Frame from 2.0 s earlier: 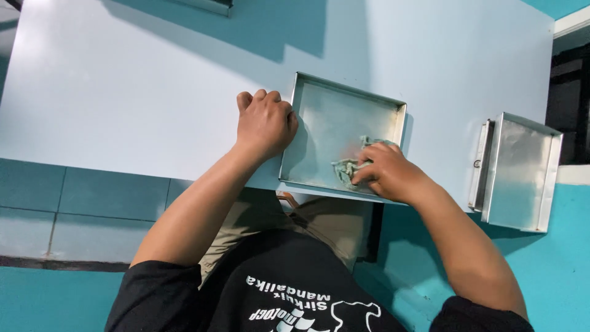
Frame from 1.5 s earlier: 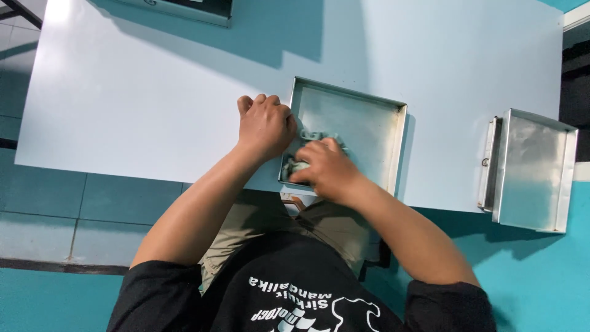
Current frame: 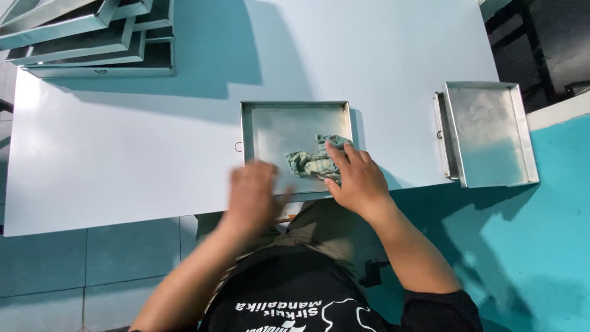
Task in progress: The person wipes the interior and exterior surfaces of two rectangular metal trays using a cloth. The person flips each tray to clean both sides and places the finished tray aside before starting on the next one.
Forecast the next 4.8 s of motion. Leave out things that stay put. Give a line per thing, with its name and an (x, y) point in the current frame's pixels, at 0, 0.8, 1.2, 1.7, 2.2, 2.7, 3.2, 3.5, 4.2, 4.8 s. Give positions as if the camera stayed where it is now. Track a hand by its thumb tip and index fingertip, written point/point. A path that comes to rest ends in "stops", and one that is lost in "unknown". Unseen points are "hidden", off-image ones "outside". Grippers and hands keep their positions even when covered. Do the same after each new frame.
crumpled green cloth: (319, 160) (308, 142) (277, 158) (266, 161) (261, 167) (260, 170) (266, 141) (305, 135) (318, 161) (294, 137)
left hand: (290, 190)/(277, 173) (308, 199)/(306, 194) (310, 193)/(306, 195) (310, 190)/(305, 197) (311, 194)/(305, 197) (314, 197)/(310, 199) (308, 191)/(309, 190) stops
right hand: (328, 181)/(329, 144) (332, 143)/(324, 131) (294, 172)/(273, 149) (277, 159)/(262, 152) (277, 160)/(266, 172) (282, 178)/(268, 185) (261, 128)/(253, 127) (313, 126)/(306, 120) (331, 160)/(320, 152) (288, 151)/(291, 135)

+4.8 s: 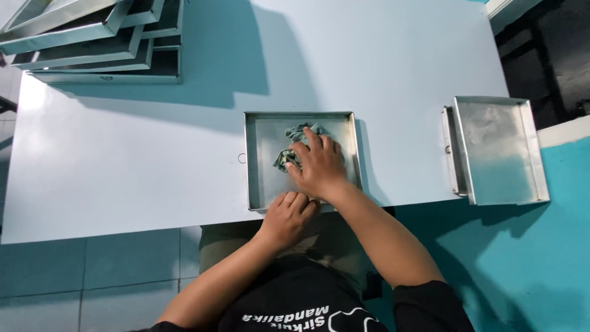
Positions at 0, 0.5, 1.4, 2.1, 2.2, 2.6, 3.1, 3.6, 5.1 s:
rectangular metal tray: (302, 161) (304, 159) (307, 160) (303, 151) (305, 141) (307, 153) (294, 168) stops
crumpled green cloth: (299, 149) (296, 151) (341, 168) (365, 161) (369, 158) (370, 187) (411, 208) (352, 179) (320, 147)
left hand: (314, 208)/(311, 206) (265, 209)/(254, 207) (265, 211)/(253, 206) (244, 154)/(240, 145) (241, 148)/(236, 138) (230, 167)/(243, 140) (232, 179)/(245, 155) (250, 188)/(262, 168) (304, 216)/(292, 175)
right hand: (292, 164)/(295, 147) (292, 166)/(283, 152) (348, 178)/(343, 147) (371, 163)/(372, 128) (376, 164)/(377, 124) (370, 186)/(370, 151) (431, 215)/(403, 187) (360, 188)/(346, 163) (309, 153)/(301, 140)

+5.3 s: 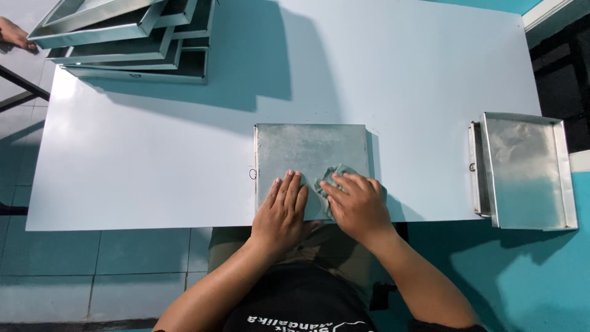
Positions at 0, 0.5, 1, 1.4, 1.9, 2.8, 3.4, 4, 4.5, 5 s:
rectangular metal tray: (312, 172) (313, 172) (315, 173) (315, 171) (316, 171) (321, 171) (320, 172) (318, 169) (323, 172) (326, 170)
crumpled green cloth: (339, 187) (353, 149) (344, 188) (345, 186) (303, 190) (298, 198) (315, 199) (362, 169) (316, 183) (329, 157)
left hand: (321, 224)/(307, 186) (320, 223)/(310, 188) (291, 204)/(288, 182) (257, 166)/(253, 175) (254, 168)/(255, 176) (257, 169)/(253, 177) (260, 171)/(256, 179) (261, 169)/(257, 170) (263, 172)/(260, 169) (265, 173)/(265, 169)
right hand: (330, 197)/(322, 185) (339, 151)/(334, 137) (333, 195)/(326, 181) (333, 195)/(326, 182) (292, 201)/(281, 189) (285, 211)/(269, 207) (305, 210)/(293, 206) (358, 172)/(351, 157) (312, 196)/(297, 185) (320, 159)/(313, 143)

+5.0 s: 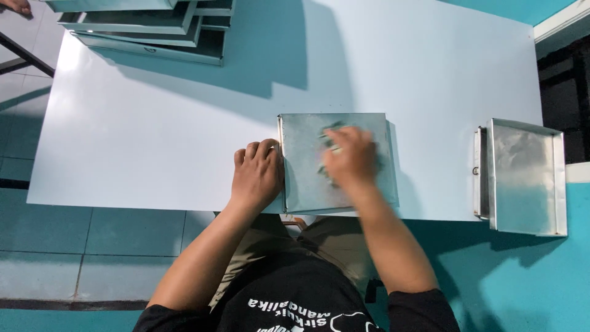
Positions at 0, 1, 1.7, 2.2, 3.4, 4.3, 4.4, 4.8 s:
crumpled green cloth: (341, 149) (290, 129) (294, 135) (376, 138) (338, 184) (329, 182) (357, 175) (348, 176)
right hand: (332, 151)/(327, 134) (292, 137)/(278, 126) (293, 130)/(288, 110) (371, 125)/(375, 118) (307, 193)/(291, 174) (305, 184)/(290, 173) (338, 175)/(328, 159) (316, 180)/(302, 165)

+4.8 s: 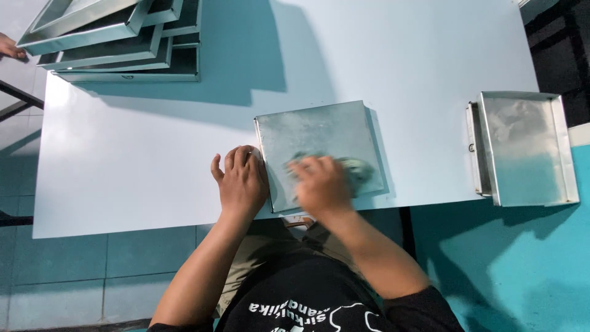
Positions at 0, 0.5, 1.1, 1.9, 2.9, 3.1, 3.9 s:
rectangular metal tray: (319, 155) (319, 155) (317, 157) (316, 154) (368, 174) (373, 173) (582, 165)
crumpled green cloth: (334, 172) (347, 139) (352, 147) (397, 161) (444, 178) stops
left hand: (255, 163)/(257, 159) (260, 162)/(261, 158) (257, 160)/(258, 157) (255, 161)/(255, 160) (321, 221)/(317, 226) (358, 238)/(354, 242) (292, 194)/(274, 176)
right hand: (305, 179)/(289, 166) (341, 129)/(339, 110) (347, 150)/(339, 129) (396, 160)/(394, 143) (352, 232)/(354, 205) (359, 237)/(364, 230) (557, 216)/(553, 213)

